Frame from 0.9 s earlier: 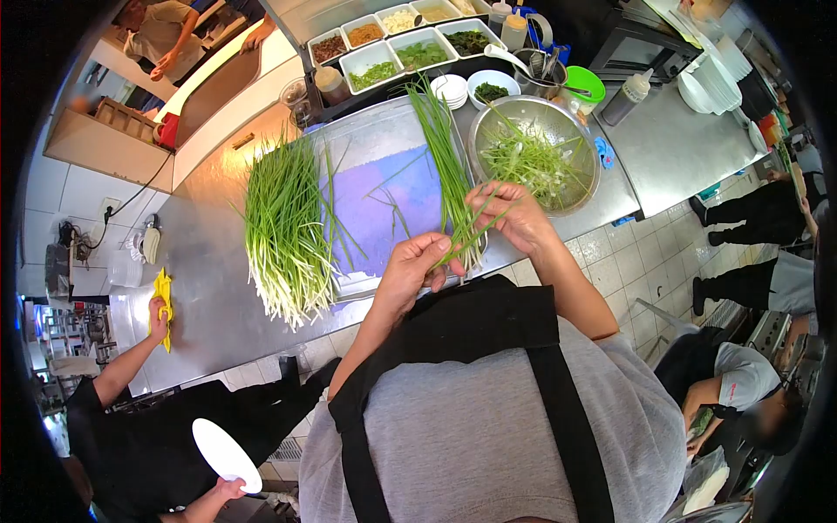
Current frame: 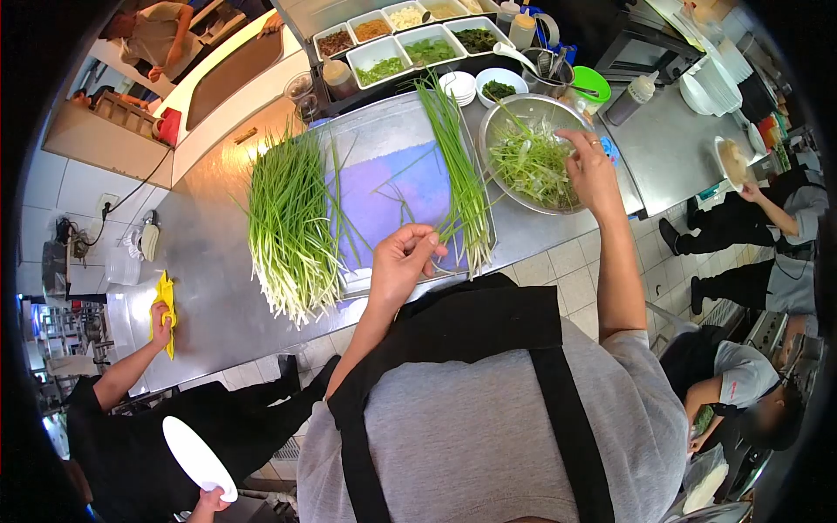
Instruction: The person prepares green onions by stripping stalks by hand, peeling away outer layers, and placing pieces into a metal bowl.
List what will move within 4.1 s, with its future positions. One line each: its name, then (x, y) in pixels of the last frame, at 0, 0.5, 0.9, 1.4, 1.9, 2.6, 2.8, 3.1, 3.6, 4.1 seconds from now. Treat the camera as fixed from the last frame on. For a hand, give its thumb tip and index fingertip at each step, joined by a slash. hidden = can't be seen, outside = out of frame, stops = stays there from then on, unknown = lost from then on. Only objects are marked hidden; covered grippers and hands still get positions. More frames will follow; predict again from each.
right hand: (567, 155)/(563, 146) (488, 195)/(483, 183) (466, 212)/(467, 206) (461, 222)/(452, 214) (558, 170)/(558, 164) (503, 190)/(502, 179) (505, 183)/(500, 172) (497, 198)/(497, 195) (560, 150)/(558, 133) (553, 144)/(551, 138)

